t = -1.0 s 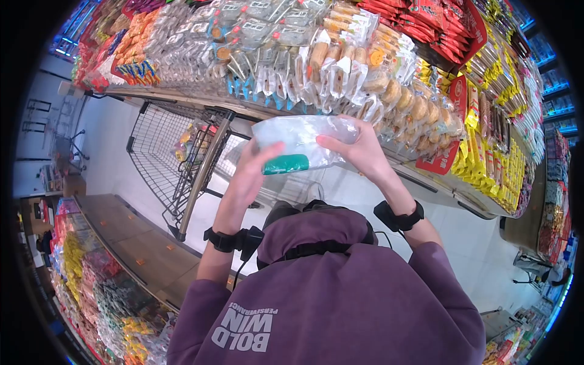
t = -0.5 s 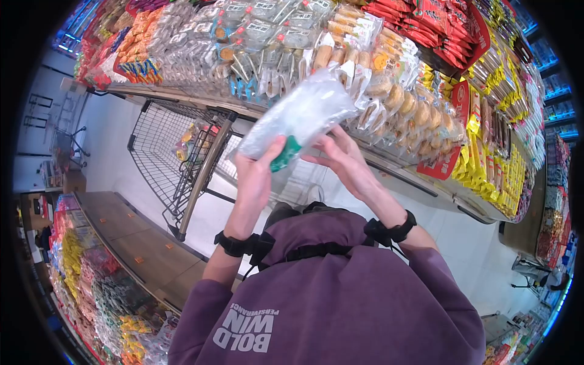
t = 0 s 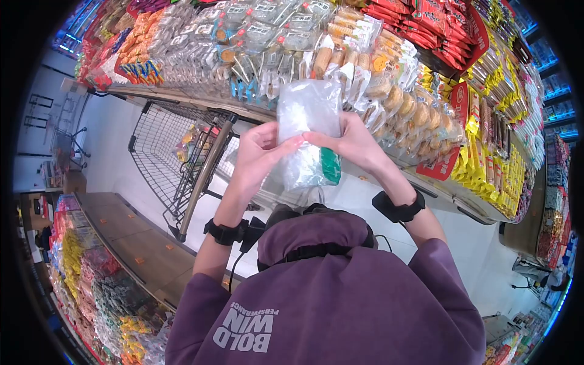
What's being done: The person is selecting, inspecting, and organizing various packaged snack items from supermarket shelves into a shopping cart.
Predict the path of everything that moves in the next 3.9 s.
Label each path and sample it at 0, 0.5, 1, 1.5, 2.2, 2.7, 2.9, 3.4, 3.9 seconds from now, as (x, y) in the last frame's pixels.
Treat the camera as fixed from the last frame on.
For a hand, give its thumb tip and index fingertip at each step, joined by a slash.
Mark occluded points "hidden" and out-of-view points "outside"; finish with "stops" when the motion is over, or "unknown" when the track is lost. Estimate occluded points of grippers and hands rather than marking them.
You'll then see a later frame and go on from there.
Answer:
clear plastic bag with green label: (309, 134) (311, 150) (315, 142) (314, 152) (322, 152) (305, 126) (309, 134) (303, 136) (280, 149)
left hand: (298, 142)/(296, 128) (279, 147)/(288, 142) (295, 138)/(297, 127) (295, 150)/(304, 144) (297, 164)/(302, 145) (297, 132)/(293, 123) (295, 132)/(294, 123) (286, 136)/(290, 128) (277, 147)/(273, 141)
right hand: (310, 136)/(309, 132) (339, 138)/(323, 131) (314, 142)/(316, 133) (328, 151)/(320, 142) (321, 158)/(320, 144) (303, 129)/(300, 125) (310, 133)/(301, 124) (301, 133)/(297, 130) (281, 147)/(282, 142)

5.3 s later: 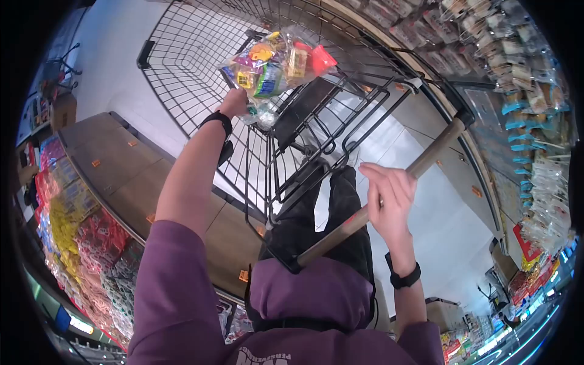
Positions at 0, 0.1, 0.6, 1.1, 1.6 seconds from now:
left hand: (244, 113)/(242, 105) (250, 118)/(248, 109) (259, 114)/(258, 107) (263, 121)/(255, 113) (252, 112)/(251, 113)
right hand: (372, 182)/(365, 172) (372, 184)/(365, 172) (367, 189)/(363, 183) (369, 193)/(362, 188) (367, 191)/(363, 176)

